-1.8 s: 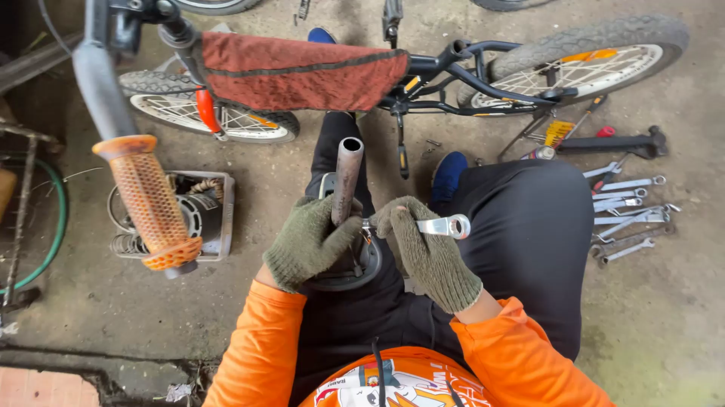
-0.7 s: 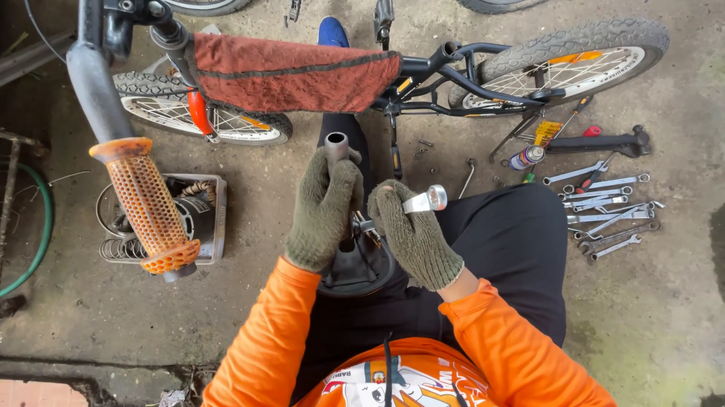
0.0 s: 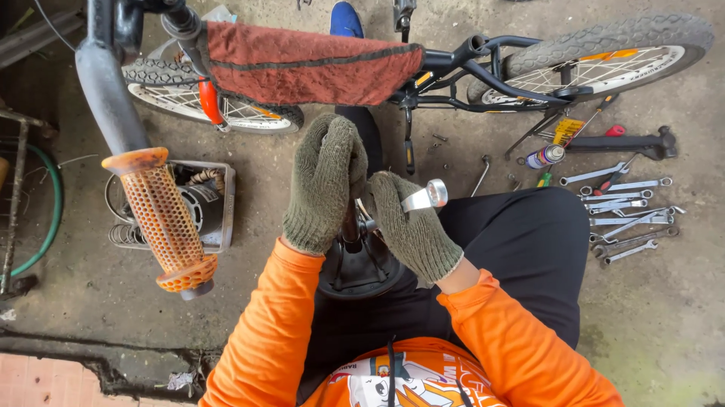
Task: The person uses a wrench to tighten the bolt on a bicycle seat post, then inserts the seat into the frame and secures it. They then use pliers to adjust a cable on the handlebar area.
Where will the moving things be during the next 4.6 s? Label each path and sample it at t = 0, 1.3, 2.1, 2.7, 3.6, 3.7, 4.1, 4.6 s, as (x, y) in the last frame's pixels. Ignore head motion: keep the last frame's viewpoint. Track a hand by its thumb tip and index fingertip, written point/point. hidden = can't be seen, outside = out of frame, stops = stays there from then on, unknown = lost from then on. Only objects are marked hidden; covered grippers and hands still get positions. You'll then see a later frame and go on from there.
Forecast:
silver offset ring wrench: (406, 206) (487, 200) (394, 212) (400, 235) (400, 243) (401, 243) (405, 251) (404, 257)
left hand: (343, 129)/(354, 151) (404, 182)/(405, 143) (358, 170)/(367, 179) (364, 168)/(364, 175) (371, 176)/(370, 183) (362, 170)/(368, 195) (329, 147)/(349, 188) (331, 121)/(336, 133)
right hand: (373, 194)/(368, 194) (641, 174)/(636, 136) (401, 241)/(388, 207) (409, 269)/(407, 232) (409, 273)/(403, 234) (408, 275)/(402, 232) (431, 297)/(400, 239) (445, 288)/(445, 288)

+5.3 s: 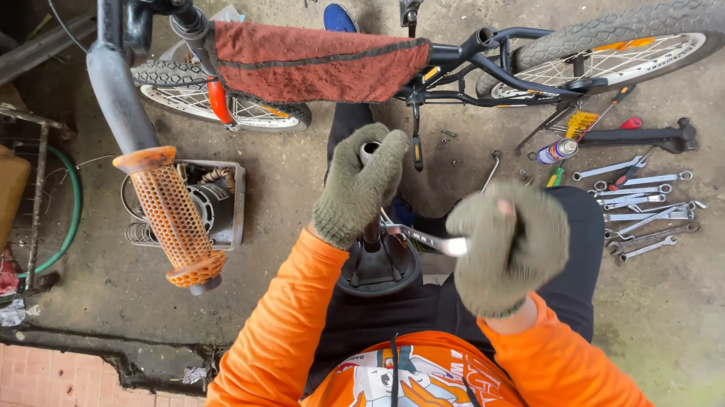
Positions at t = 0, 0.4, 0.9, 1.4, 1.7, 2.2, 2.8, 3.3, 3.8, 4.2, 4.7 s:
bicycle saddle with metal seat post: (372, 245) (374, 246) (370, 261) (370, 267) (368, 261) (362, 252) (351, 250) (354, 243) (362, 243) (368, 246) (371, 253)
silver offset ring wrench: (428, 240) (415, 173) (391, 166) (388, 180) (387, 159) (461, 191) (408, 266) (435, 276) (444, 269) (447, 268) (434, 270)
left hand: (399, 142)/(398, 160) (424, 166)/(410, 184) (414, 213)/(406, 222) (405, 236)/(396, 243) (395, 217)/(390, 226) (393, 186)/(379, 212) (362, 175)/(353, 186) (361, 160)/(354, 171) (381, 175)/(380, 187) (389, 200)/(382, 209) (405, 198)/(393, 210)
right hand: (502, 202)/(483, 193) (420, 50)/(420, 39) (374, 93)/(382, 94) (358, 110)/(374, 115) (380, 174)/(365, 168) (445, 177)/(430, 207) (389, 261)/(376, 242) (419, 274)/(408, 252) (427, 267)/(416, 249) (427, 262)/(417, 250) (407, 267)/(403, 246)

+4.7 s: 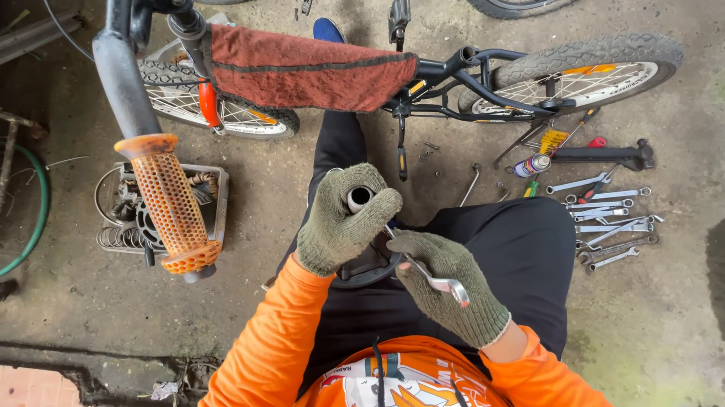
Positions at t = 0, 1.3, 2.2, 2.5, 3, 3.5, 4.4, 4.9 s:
bicycle saddle with metal seat post: (362, 251) (359, 264) (362, 246) (367, 247) (355, 263) (369, 262) (394, 258) (402, 253)
silver offset ring wrench: (421, 269) (424, 234) (418, 243) (428, 233) (419, 176) (443, 185) (448, 179) (449, 158)
left hand: (395, 199)/(384, 210) (404, 226)/(387, 243) (388, 192)/(410, 186) (411, 208)/(421, 171) (432, 214)/(436, 184) (448, 192)/(444, 195) (474, 173)/(455, 187) (456, 164)/(441, 177)
right hand: (395, 266)/(392, 246) (426, 192)/(419, 175) (430, 213)/(418, 183) (436, 195)/(460, 151) (383, 197)/(459, 131) (432, 196)/(480, 149) (468, 178)/(487, 140) (480, 149)/(482, 135)

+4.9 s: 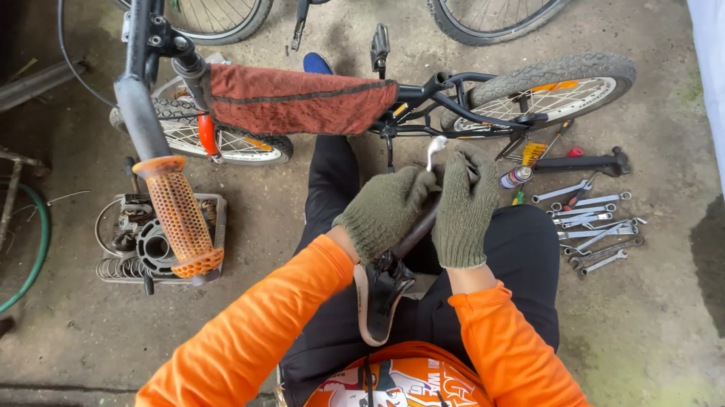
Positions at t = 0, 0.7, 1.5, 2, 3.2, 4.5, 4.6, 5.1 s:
bicycle saddle with metal seat post: (391, 262) (394, 243) (383, 250) (383, 250) (361, 249) (371, 231) (378, 234) (355, 224)
silver offset ring wrench: (428, 172) (355, 159) (366, 167) (363, 170) (328, 178) (350, 237) (361, 246) (374, 252)
left hand: (434, 177)/(423, 190) (358, 155)/(365, 151) (383, 159)/(381, 160) (376, 158)/(382, 179) (313, 132)/(339, 146) (358, 189)/(377, 166) (392, 214)/(389, 172) (355, 210)/(371, 178)
right hand: (455, 163)/(457, 151) (455, 158)/(458, 149) (404, 184)/(412, 173) (406, 172)/(412, 164) (368, 174)/(371, 167) (430, 182)/(402, 184) (432, 172)/(396, 167) (380, 218)/(404, 196)

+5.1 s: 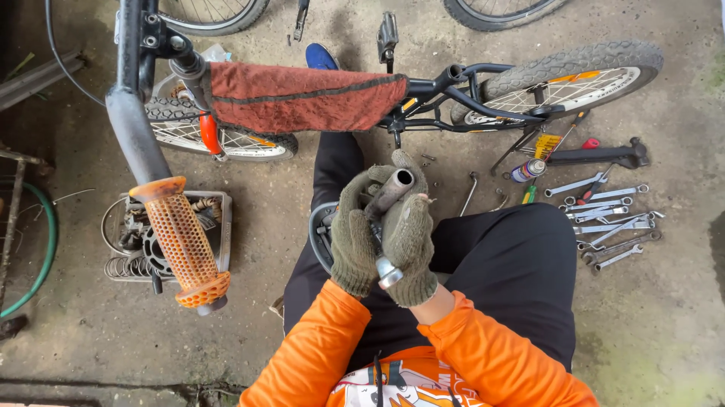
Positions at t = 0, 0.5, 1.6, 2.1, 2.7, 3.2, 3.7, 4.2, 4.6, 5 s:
silver offset ring wrench: (381, 254) (382, 255) (386, 238) (405, 230) (419, 201) (435, 199) (445, 250) (415, 264) (413, 260) (407, 269)
left hand: (360, 213)/(375, 178) (364, 195)/(382, 191) (365, 194)/(376, 183) (382, 202)/(379, 205) (371, 182)/(374, 186) (385, 213)/(368, 212) (365, 228)/(356, 216) (377, 222)/(360, 215) (379, 218)/(360, 215) (379, 216)/(361, 214)
right hand: (386, 218)/(411, 195) (375, 234)/(414, 224) (341, 221)/(380, 170) (371, 206)/(387, 164) (382, 214)/(380, 208) (396, 209)/(390, 223) (409, 229)/(407, 211) (374, 238)/(392, 220) (383, 236)/(382, 214) (375, 246)/(377, 216)

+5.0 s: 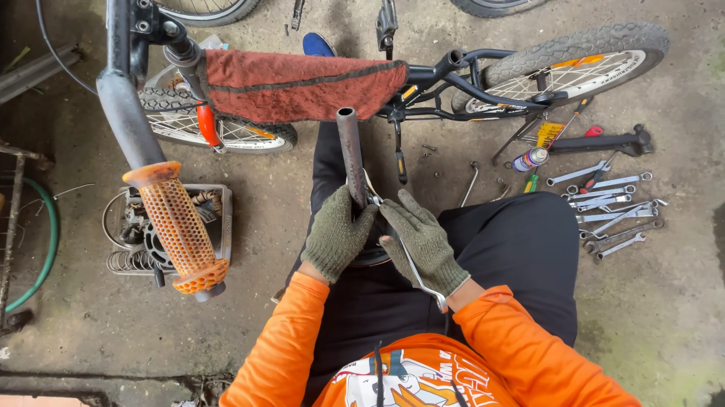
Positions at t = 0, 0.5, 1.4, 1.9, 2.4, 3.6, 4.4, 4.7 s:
bicycle saddle with metal seat post: (362, 209) (357, 214) (365, 213) (378, 182) (387, 198) (378, 169) (390, 172) (397, 174)
silver offset ring wrench: (409, 258) (404, 250) (403, 239) (407, 191) (423, 193) (442, 201) (455, 191) (456, 191)
left hand: (381, 205)/(363, 204) (361, 151)/(357, 152) (369, 155)/(363, 171) (386, 168)/(379, 182) (358, 254)/(373, 212) (399, 210)/(395, 212) (407, 218)/(402, 220) (410, 225)/(407, 226)
right hand: (377, 235)/(379, 205) (370, 236)/(375, 201) (388, 236)/(396, 211) (413, 207)/(419, 187) (422, 205)/(432, 196) (429, 205)/(424, 176) (438, 196)/(438, 186) (442, 195)/(444, 187)

